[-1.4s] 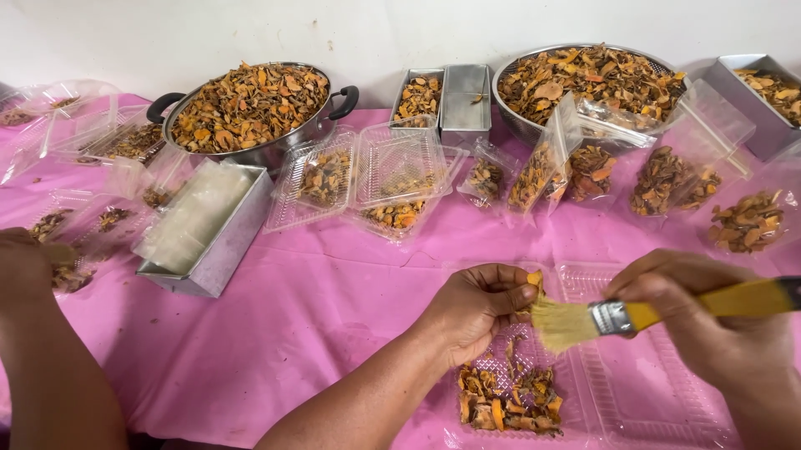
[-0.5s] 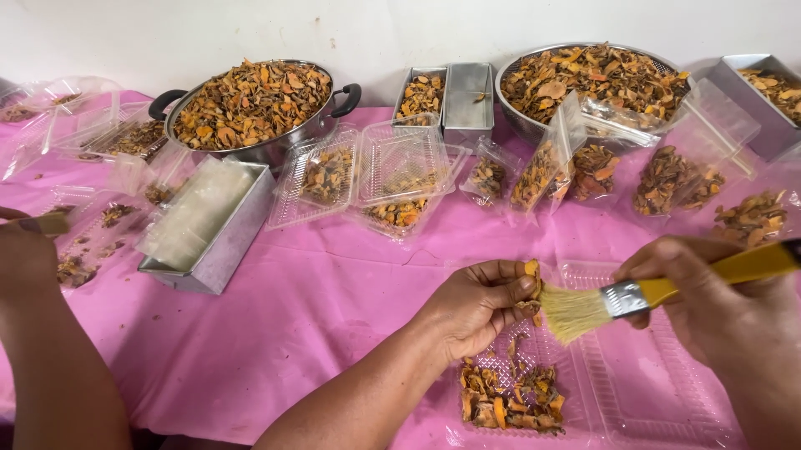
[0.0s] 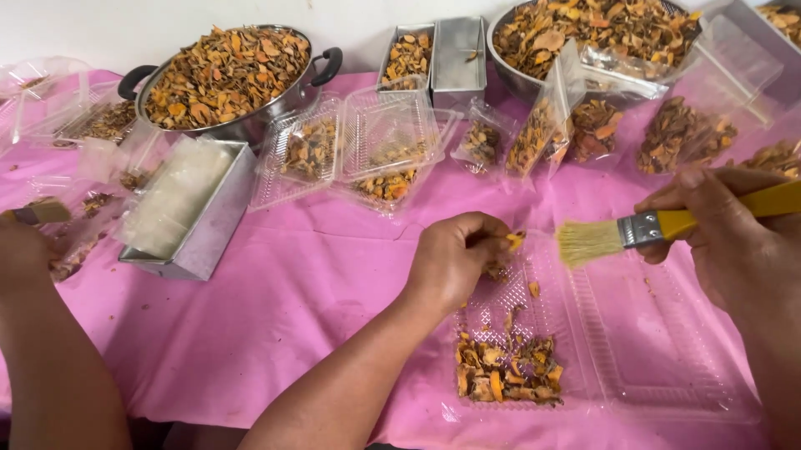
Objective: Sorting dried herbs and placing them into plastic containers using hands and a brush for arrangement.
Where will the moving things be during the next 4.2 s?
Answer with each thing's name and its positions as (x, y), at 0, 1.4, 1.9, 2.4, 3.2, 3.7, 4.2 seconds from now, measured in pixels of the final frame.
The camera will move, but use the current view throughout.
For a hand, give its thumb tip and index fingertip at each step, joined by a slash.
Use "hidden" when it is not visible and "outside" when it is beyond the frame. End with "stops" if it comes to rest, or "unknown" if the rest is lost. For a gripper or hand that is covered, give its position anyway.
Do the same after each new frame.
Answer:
yellow-handled paintbrush: (682, 221) (655, 258) (614, 260) (615, 255) (610, 262) (633, 262) (653, 243)
left hand: (506, 246)/(514, 241) (514, 304)/(524, 303) (502, 267)/(506, 265) (495, 266)/(491, 265) (511, 308)/(519, 287) (503, 289)/(517, 289) (507, 247)/(515, 248)
right hand: (684, 183)/(651, 199) (652, 217)/(622, 243) (602, 242)/(593, 243) (570, 245)/(577, 253) (564, 264)/(568, 253) (580, 254)/(580, 250) (608, 221)/(591, 229)

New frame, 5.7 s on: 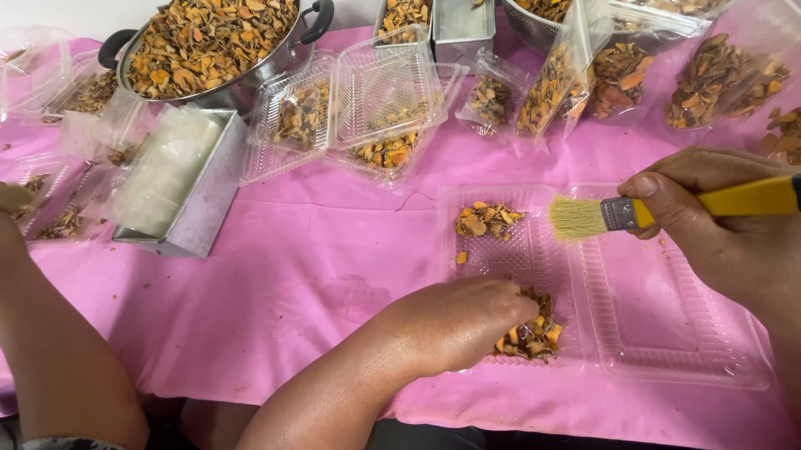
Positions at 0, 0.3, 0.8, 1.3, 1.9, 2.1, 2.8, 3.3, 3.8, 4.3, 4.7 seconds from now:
yellow-handled paintbrush: (678, 207) (680, 206) (682, 208) (686, 206) (677, 281) (682, 283) (651, 292) (685, 260) (709, 200) (662, 212) (667, 243)
pinch of dried herb slices: hidden hidden hidden (512, 337) (510, 288) (513, 277) (515, 264) (516, 251) (525, 253) (520, 248) (511, 219)
left hand: (474, 322)/(502, 337) (469, 333)/(484, 335) (461, 337)/(489, 344) (465, 333)/(488, 328) (502, 295)/(518, 283) (502, 281)/(516, 273) (504, 266)/(519, 250) (515, 257)/(524, 237) (517, 253)/(527, 231) (510, 244)/(523, 224) (505, 229)/(514, 202)
right hand: (640, 175)/(626, 191) (638, 175)/(625, 190) (639, 176)/(627, 192) (643, 176)/(630, 190) (630, 274)/(610, 270) (608, 280)/(607, 287) (598, 284)/(582, 291) (662, 252)/(630, 262) (680, 178)/(654, 187) (645, 168)/(619, 205) (614, 241)/(597, 231)

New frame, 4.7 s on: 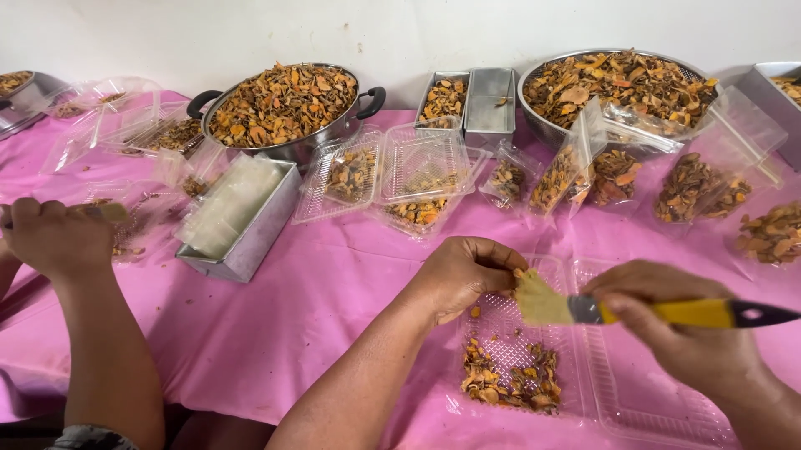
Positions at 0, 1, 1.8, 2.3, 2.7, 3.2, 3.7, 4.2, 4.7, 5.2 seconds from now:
yellow-handled paintbrush: (651, 310) (654, 270) (677, 263) (682, 263) (682, 263) (681, 261) (680, 266) (657, 285) (676, 280) (671, 281)
pinch of dried herb slices: (521, 280) (525, 274) (489, 276) (492, 278) (493, 280) hidden hidden hidden hidden hidden
left hand: (516, 288)/(524, 265) (517, 271)/(521, 254) (480, 273)/(499, 256) (483, 280)/(503, 263) (472, 270)/(492, 268) (482, 279)/(506, 278) (487, 339)/(485, 334) (530, 296)/(539, 285) (485, 274)/(498, 265) (532, 390)/(529, 371)
right hand: (608, 304)/(594, 296) (646, 233)/(649, 259) (682, 225)/(658, 246) (684, 225)/(660, 245) (687, 226)/(660, 246) (691, 224)/(663, 247) (693, 225)/(667, 248) (632, 253)/(611, 263) (642, 248)/(626, 262) (644, 245)/(626, 255)

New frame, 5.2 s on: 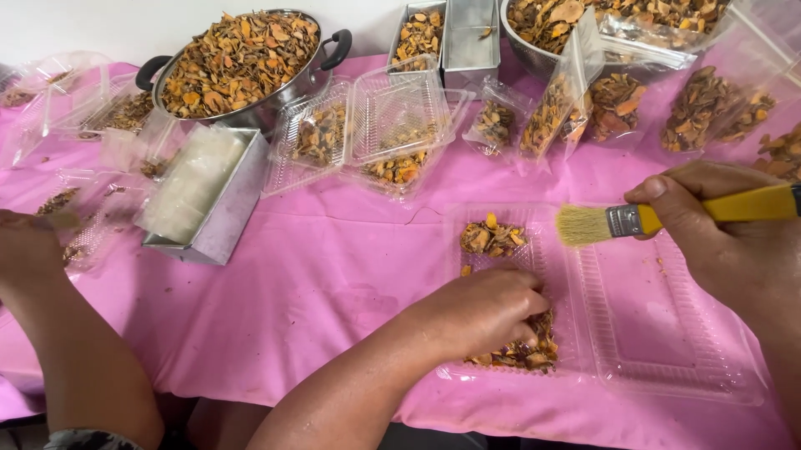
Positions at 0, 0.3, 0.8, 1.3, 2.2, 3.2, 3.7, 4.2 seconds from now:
yellow-handled paintbrush: (682, 215) (676, 219) (635, 238) (626, 245) (625, 253) (673, 231) (670, 250) (655, 238)
pinch of dried herb slices: hidden hidden hidden hidden hidden (500, 289) (506, 272) (508, 264)
left hand: (532, 343)/(528, 324) (519, 329)/(530, 337) (508, 337)/(544, 349) (547, 359)/(542, 359) (517, 354)/(559, 364) (505, 298)/(518, 284) (510, 276)/(513, 257) (511, 265)/(512, 244)
right hand: (651, 176)/(630, 191) (636, 189)/(622, 200) (590, 225)/(597, 240) (585, 233)/(589, 245) (578, 239)/(584, 251) (657, 197)/(623, 210) (625, 243)/(603, 235) (607, 244)/(589, 231)

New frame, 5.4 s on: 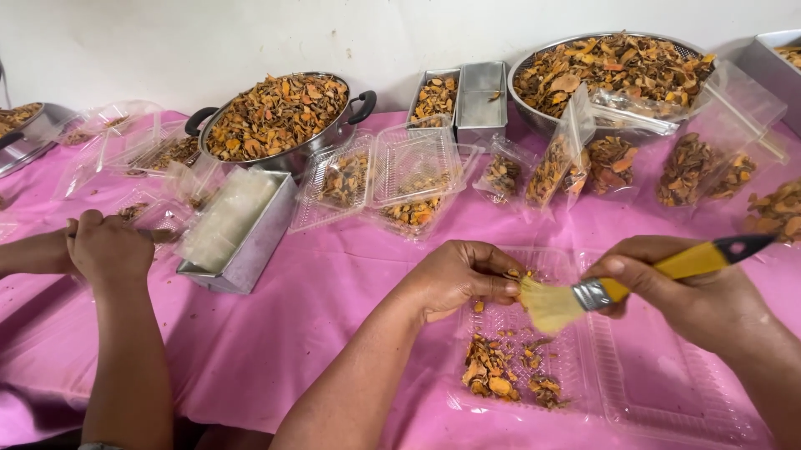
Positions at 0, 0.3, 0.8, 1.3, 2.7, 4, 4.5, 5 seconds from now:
yellow-handled paintbrush: (645, 278) (642, 280) (650, 284) (637, 282) (612, 291) (611, 298) stops
clear plastic clamshell container: (588, 335) (588, 335) (588, 335) (588, 335) (572, 323) stops
pinch of dried herb slices: (517, 288) (518, 279) (504, 262) (504, 273) hidden hidden hidden hidden
left hand: (512, 294)/(520, 273) (510, 280)/(518, 262) (501, 258)/(506, 240) (502, 262)/(511, 252) (504, 342)/(526, 353) (469, 355)/(541, 363) (459, 359)/(552, 364) (477, 368)/(526, 389)
right hand: (606, 260)/(585, 275) (607, 255)/(589, 275) (607, 278)/(593, 267) (588, 265)/(590, 266) (566, 287)/(569, 283) (565, 299)/(564, 289) stops

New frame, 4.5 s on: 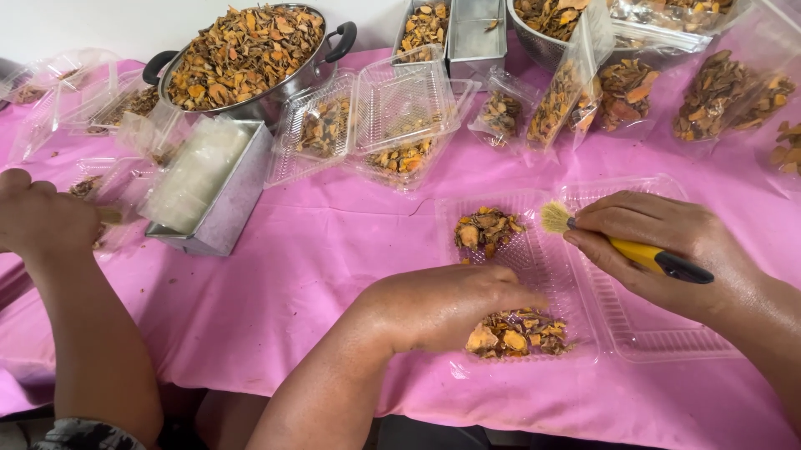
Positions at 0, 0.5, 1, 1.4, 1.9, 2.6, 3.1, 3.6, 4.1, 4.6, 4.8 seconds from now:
yellow-handled paintbrush: (623, 245) (622, 247) (625, 247) (660, 236) (679, 225) (688, 217) (660, 210) (687, 192) (694, 189) (600, 269) (602, 265)
pinch of dried herb slices: hidden hidden (516, 347) (506, 335) (509, 288) (511, 239) (508, 212) (494, 225) hidden hidden hidden
left hand: (455, 316)/(556, 317) (475, 324)/(528, 343) (486, 337)/(504, 349) (497, 330)/(510, 333) (512, 286)/(521, 281) (515, 236)/(507, 230) (508, 204)/(503, 198) (493, 224)/(510, 210) (464, 270)/(467, 282) (457, 301)/(470, 284) (462, 287)/(470, 281)
right hand: (575, 247)/(572, 237) (575, 250)/(569, 235) (574, 245)/(575, 234) (592, 225)/(593, 231) (636, 205)/(614, 209) (637, 209)/(622, 210) (637, 178)/(615, 204) (641, 166)/(623, 192) (648, 161)/(629, 187) (552, 271)/(557, 274) (553, 266)/(561, 270)

